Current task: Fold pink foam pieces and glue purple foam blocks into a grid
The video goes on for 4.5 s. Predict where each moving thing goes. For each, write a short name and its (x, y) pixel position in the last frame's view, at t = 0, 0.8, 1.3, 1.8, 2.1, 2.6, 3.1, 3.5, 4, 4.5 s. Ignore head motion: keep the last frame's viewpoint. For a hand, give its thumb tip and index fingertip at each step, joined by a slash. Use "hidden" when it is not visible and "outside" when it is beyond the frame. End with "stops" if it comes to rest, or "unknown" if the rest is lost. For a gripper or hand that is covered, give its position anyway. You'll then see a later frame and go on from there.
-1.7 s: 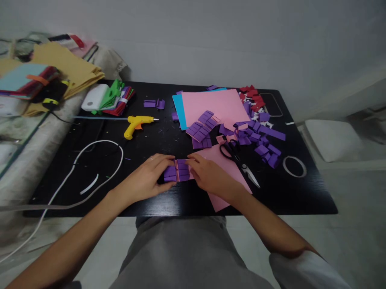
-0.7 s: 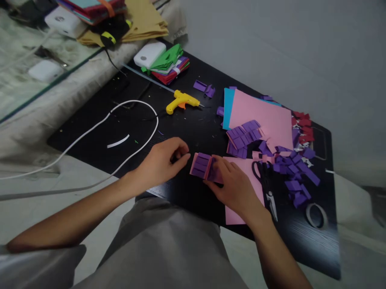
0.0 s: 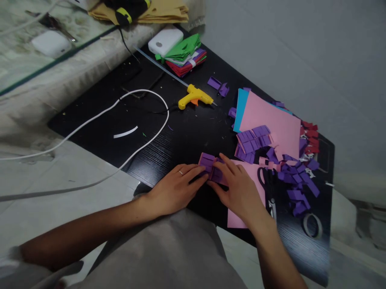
pink foam strip with purple blocks: (213, 169) (213, 169) (217, 170) (222, 175) (222, 176) (216, 182) (217, 183) (218, 184) (218, 186) (222, 186)
left hand: (197, 186)/(210, 177) (199, 192)/(211, 186) (198, 171)/(200, 157) (217, 201)/(219, 161) (219, 199)/(225, 165) (204, 172)/(220, 166) (211, 176)/(211, 174) (210, 175)/(211, 177) (210, 175)/(211, 178) (212, 177)/(218, 175)
right hand: (212, 179)/(211, 164) (211, 178)/(207, 167) (206, 180)/(215, 153) (216, 203)/(225, 167) (216, 202)/(229, 169) (229, 177)/(236, 170) (228, 181)/(230, 176) (229, 180)/(232, 177) (230, 181)/(230, 178) (235, 182)/(233, 178)

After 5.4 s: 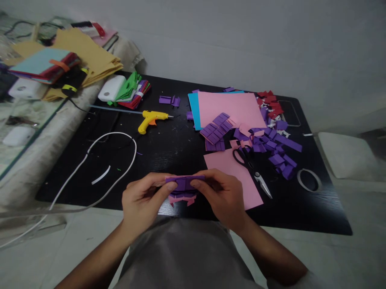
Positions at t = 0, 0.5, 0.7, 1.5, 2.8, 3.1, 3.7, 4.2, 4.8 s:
pink foam strip with purple blocks: (183, 188) (183, 186) (184, 188) (185, 192) (199, 179) (200, 179) (185, 175) (184, 171) (180, 169)
left hand: (174, 181)/(175, 179) (173, 182)/(176, 180) (177, 187)/(178, 176) (179, 186)/(178, 185) (133, 154)/(144, 167) (158, 155)/(161, 160) (190, 166)/(182, 176) (185, 161)/(185, 157) (189, 193)/(190, 173)
right hand: (190, 181)/(189, 178) (191, 180)/(190, 179) (192, 182)/(191, 179) (192, 185)/(191, 184) (204, 182)/(205, 178) (205, 181)/(208, 176) (193, 166)/(198, 159) (204, 170)/(201, 160) (180, 202)/(187, 169)

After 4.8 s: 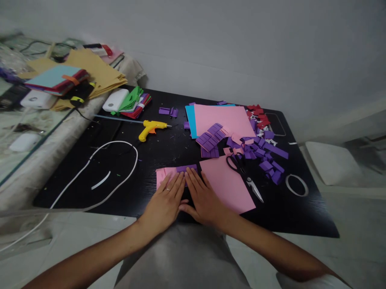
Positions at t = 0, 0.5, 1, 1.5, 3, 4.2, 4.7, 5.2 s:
pink foam strip with purple blocks: (177, 175) (177, 174) (178, 177) (178, 177) (185, 180) stops
yellow hot glue gun: (151, 127) (151, 127) (151, 127) (152, 127) hidden (142, 172) (144, 180) (150, 179)
left hand: (186, 199)/(187, 179) (181, 197)/(187, 181) (150, 162)/(152, 154) (151, 135)/(141, 134) unknown
right hand: (177, 207)/(184, 175) (174, 203)/(181, 171) (197, 166)/(201, 157) (188, 165)/(187, 159) (172, 186)/(169, 183) (173, 185)/(170, 183) stops

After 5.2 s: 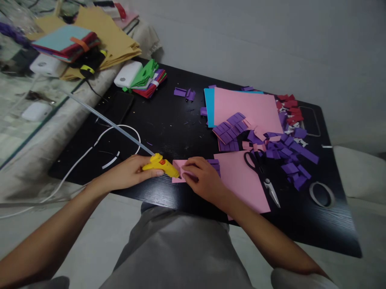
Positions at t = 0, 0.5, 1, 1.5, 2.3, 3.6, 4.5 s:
yellow hot glue gun: (160, 165) (156, 165) (154, 116) (157, 118) stops
small purple foam block panel: (229, 145) (229, 145) (229, 145) (228, 145) (219, 168) (186, 172) (173, 165)
left hand: (163, 173)/(158, 175) (159, 174)/(148, 175) (156, 119)/(149, 132) (159, 126)/(150, 124) (192, 153)/(192, 151) (183, 187)/(188, 167) (172, 176)/(170, 160)
right hand: (185, 173)/(181, 172) (186, 173)/(180, 171) (222, 148)/(223, 147) (225, 147)/(237, 137) (229, 167)/(230, 164) (188, 171)/(189, 166) (197, 181)/(190, 178)

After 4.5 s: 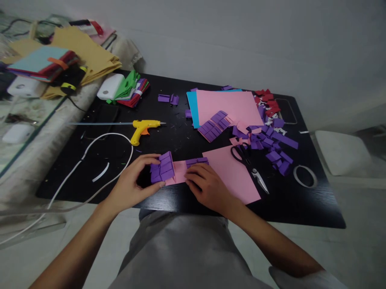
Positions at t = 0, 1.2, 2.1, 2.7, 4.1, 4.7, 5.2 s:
pink foam strip with purple blocks: (187, 169) (186, 171) (194, 169) (195, 185) (183, 176) (185, 173) (190, 180)
small purple foam block panel: (162, 169) (170, 174) (171, 174) (174, 174) (187, 160) (186, 159) (183, 161)
left hand: (162, 180)/(159, 164) (177, 183)/(180, 165) (172, 189)/(165, 158) (170, 185)/(161, 162) (180, 159)/(179, 156) (180, 159)/(178, 156) (189, 159)/(183, 159)
right hand: (188, 180)/(181, 179) (186, 179)/(180, 170) (176, 185)/(170, 172) (178, 179)/(170, 162) (190, 162)/(194, 155) (189, 162)/(193, 156) (187, 160)/(189, 157)

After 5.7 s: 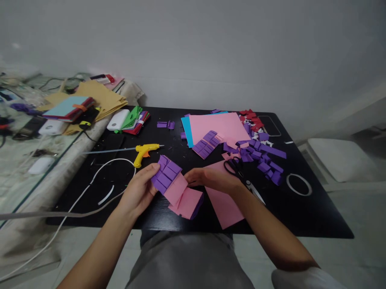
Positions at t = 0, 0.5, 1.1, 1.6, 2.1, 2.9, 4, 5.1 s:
pink foam strip with purple blocks: (185, 201) (179, 186) (184, 186) (183, 189) (183, 189) (183, 189) (187, 189) (187, 196)
small purple foam block panel: (166, 174) (162, 173) (174, 187) (175, 189) (175, 189) (175, 191) (169, 189) (179, 192)
left hand: (161, 165)/(163, 167) (158, 170)/(161, 167) (172, 193)/(174, 177) (177, 198)/(180, 177) (177, 199)/(180, 178) (179, 203)/(180, 179) (169, 187)/(159, 185) (177, 199)/(186, 191)
right hand: (203, 170)/(184, 180) (196, 208)/(177, 171) (182, 193)/(181, 175) (181, 194)/(181, 175) (181, 194)/(181, 174) (181, 193)/(181, 174) (190, 190)/(194, 180) (188, 188)/(183, 188)

